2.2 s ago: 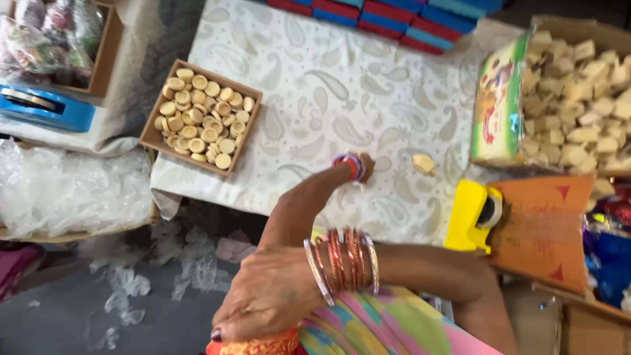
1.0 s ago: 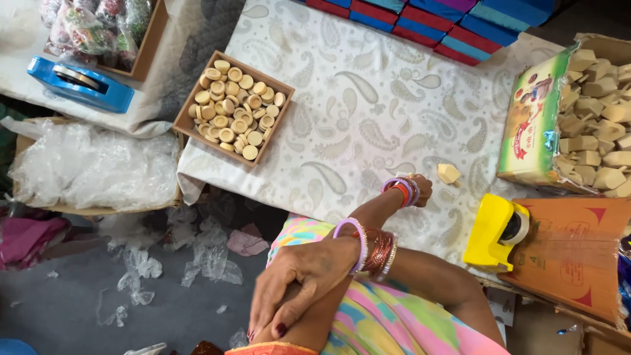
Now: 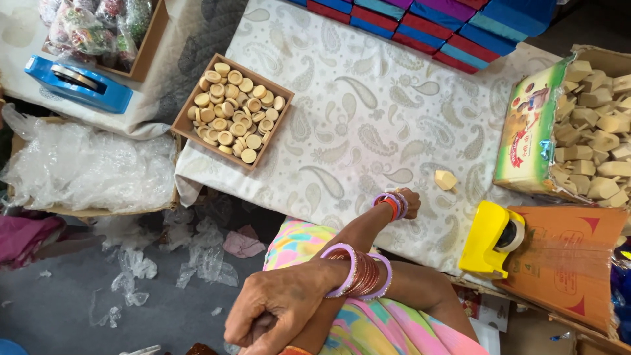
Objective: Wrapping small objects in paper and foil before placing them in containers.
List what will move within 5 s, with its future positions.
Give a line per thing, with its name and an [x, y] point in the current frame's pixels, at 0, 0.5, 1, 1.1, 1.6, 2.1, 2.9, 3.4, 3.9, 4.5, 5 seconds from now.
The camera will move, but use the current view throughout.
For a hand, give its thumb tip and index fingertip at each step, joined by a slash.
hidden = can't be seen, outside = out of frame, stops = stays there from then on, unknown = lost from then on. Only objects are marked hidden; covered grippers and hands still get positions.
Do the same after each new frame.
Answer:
wooden spinning top: hidden hidden hidden hidden hidden hidden [384, 177] [378, 182] [380, 185] [397, 167] [404, 166]
small white paper sheet: hidden hidden hidden hidden hidden hidden [404, 183] [405, 184] [424, 179] [413, 180] [416, 185]
left hand: [395, 210]/[402, 210] [398, 211]/[402, 213] [399, 213]/[402, 216] [401, 212]/[403, 213] [396, 187]/[392, 189] [399, 200]/[401, 179] [396, 188]/[394, 172] [395, 178]/[390, 178] [380, 177]/[382, 172] [401, 176]/[398, 164] [405, 173]/[401, 160]
right hand: outside/[271, 330] [248, 353]/[260, 330] [258, 336]/[272, 314] [264, 334]/[273, 317] [444, 188]/[455, 183] [418, 184]/[400, 185] [419, 183]/[413, 178] [405, 196]/[406, 192] [419, 186]/[438, 185] [408, 188]/[401, 176] [413, 194]/[397, 183]

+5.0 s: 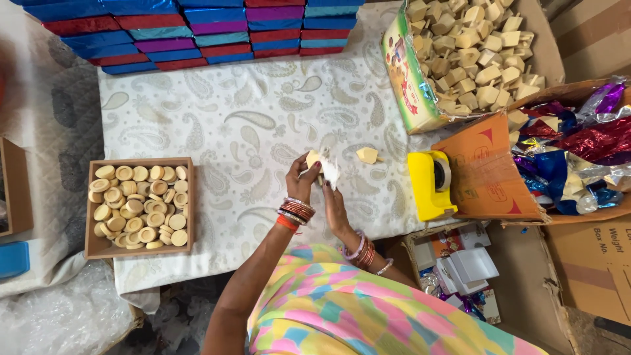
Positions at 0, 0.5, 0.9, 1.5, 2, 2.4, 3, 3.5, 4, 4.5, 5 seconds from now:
wooden spinning top: [314, 159] [311, 160] [315, 157] [314, 163] [318, 164] [318, 160] [310, 172] [308, 169] [318, 162] [321, 158] [330, 153]
small white paper sheet: [330, 171] [327, 172] [330, 163] [325, 171] [330, 170] [328, 171] [319, 171] [314, 174] [323, 179] [335, 173] [341, 169]
left hand: [317, 165]/[310, 155] [313, 168]/[304, 155] [319, 166]/[312, 155] [313, 168]/[308, 162] [316, 171]/[314, 156] [317, 167]/[312, 153] [319, 174]/[315, 164] [315, 171]/[313, 159] [322, 163]/[318, 154] [323, 163]/[319, 151] [328, 156]/[325, 148]
right hand: [330, 181]/[316, 177] [324, 187]/[323, 173] [331, 174]/[318, 172] [325, 184]/[318, 172] [329, 181]/[330, 172] [329, 182]/[327, 167] [320, 184]/[327, 161] [315, 188]/[316, 168] [314, 190]/[323, 166] [335, 186]/[324, 188] [336, 180]/[328, 180]

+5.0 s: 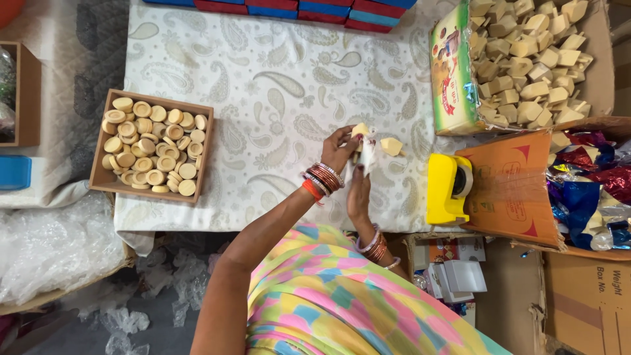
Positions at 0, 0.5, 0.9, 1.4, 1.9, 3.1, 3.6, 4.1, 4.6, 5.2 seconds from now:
wooden spinning top: [360, 134] [363, 135] [371, 141] [363, 141] [355, 141] [344, 147] [355, 161] [352, 154] [364, 115] [364, 115]
small white paper sheet: [369, 153] [372, 152] [388, 141] [378, 144] [369, 145] [355, 162] [366, 162] [368, 199] [362, 189] [362, 184]
left hand: [359, 137]/[356, 128] [361, 139]/[359, 130] [373, 146]/[369, 138] [362, 143]/[363, 137] [359, 147]/[355, 140] [343, 146]/[335, 145] [349, 162]/[343, 166] [345, 165]/[341, 151] [287, 143]/[288, 139] [112, 171]/[104, 167]
right hand: [362, 163]/[351, 161] [370, 160]/[355, 163] [385, 155]/[369, 148] [376, 157]/[360, 158] [367, 157]/[353, 154] [349, 163]/[342, 158] [356, 173]/[358, 161] [366, 195]/[355, 193] [368, 180]/[366, 178] [367, 179]/[363, 177]

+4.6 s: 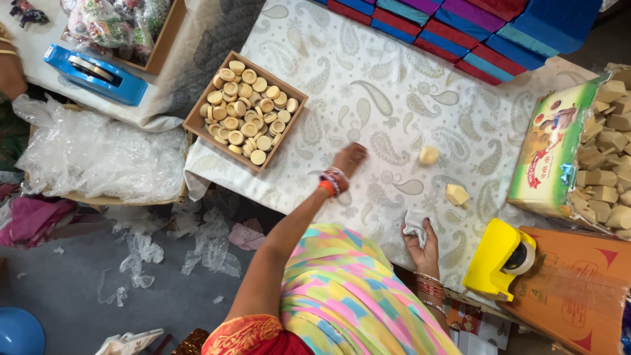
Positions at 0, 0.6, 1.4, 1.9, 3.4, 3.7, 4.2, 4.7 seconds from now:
small white paper sheet: [415, 226] [416, 221] [416, 220] [417, 222] [417, 230] [424, 232] [429, 224] [427, 194]
round wooden disc: hidden hidden hidden hidden [375, 162] [394, 184] [397, 190] hidden
round wooden disc: hidden hidden hidden hidden [374, 164] [398, 188] [399, 199] hidden
left hand: [363, 154]/[365, 150] [210, 117]/[206, 111] [234, 118]/[225, 112] [270, 118]/[262, 115] [368, 164]/[380, 150] [390, 192]/[405, 170] [399, 191]/[398, 189] [420, 208]/[421, 210]
right hand: [425, 220]/[423, 217] [424, 218]/[420, 215] [423, 218]/[420, 215] [423, 219]/[421, 216] [429, 229]/[420, 223] [435, 232]/[424, 224] [446, 224]/[430, 216] [433, 206]/[418, 205]

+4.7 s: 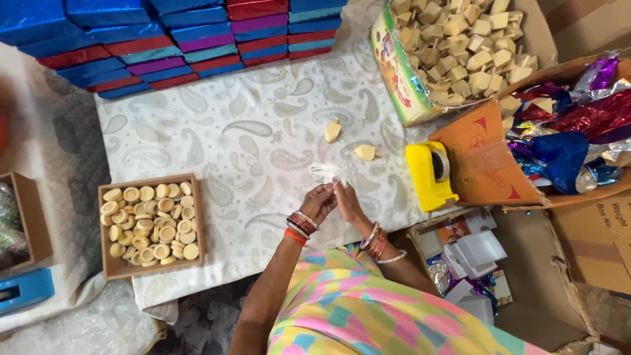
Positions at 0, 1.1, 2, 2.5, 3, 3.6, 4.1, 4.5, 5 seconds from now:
small white paper sheet: [325, 174] [335, 172] [339, 179] [340, 161] [334, 162] [331, 161] [333, 162] [327, 165] [328, 166]
left hand: [330, 187]/[333, 187] [323, 169]/[325, 168] [326, 174]/[328, 165] [337, 183]/[335, 170] [338, 183]/[328, 173] [333, 183]/[325, 165] [335, 185]/[328, 164] [339, 186]/[334, 166] [342, 186]/[341, 175]
right hand: [335, 179]/[327, 186] [335, 185]/[329, 183] [335, 189]/[334, 168] [346, 174]/[335, 182] [347, 170]/[338, 170] [340, 173]/[332, 184] [338, 172]/[327, 182] [346, 167]/[338, 168] [348, 171]/[339, 172]

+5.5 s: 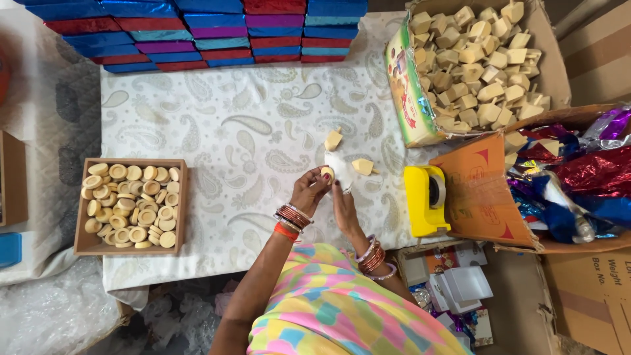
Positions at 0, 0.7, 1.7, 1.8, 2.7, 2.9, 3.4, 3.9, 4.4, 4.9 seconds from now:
small white paper sheet: [338, 170] [342, 194] [346, 191] [348, 191] [322, 179] [336, 171] [330, 173] [333, 166] stops
left hand: [325, 178]/[327, 168] [328, 180]/[330, 173] [326, 188]/[327, 171] [320, 182]/[320, 166] [323, 185]/[319, 177] [332, 185]/[326, 176] [329, 185]/[324, 179] [333, 183]/[327, 176] [332, 186]/[328, 179] [332, 189]/[330, 179]
right hand: [338, 183]/[328, 176] [344, 199]/[338, 187] [355, 190]/[346, 188] [357, 187]/[349, 186] [320, 192]/[323, 166] [337, 183]/[324, 178] [330, 182]/[331, 164] [335, 179]/[323, 183] [340, 176]/[324, 188] [348, 172]/[336, 173]

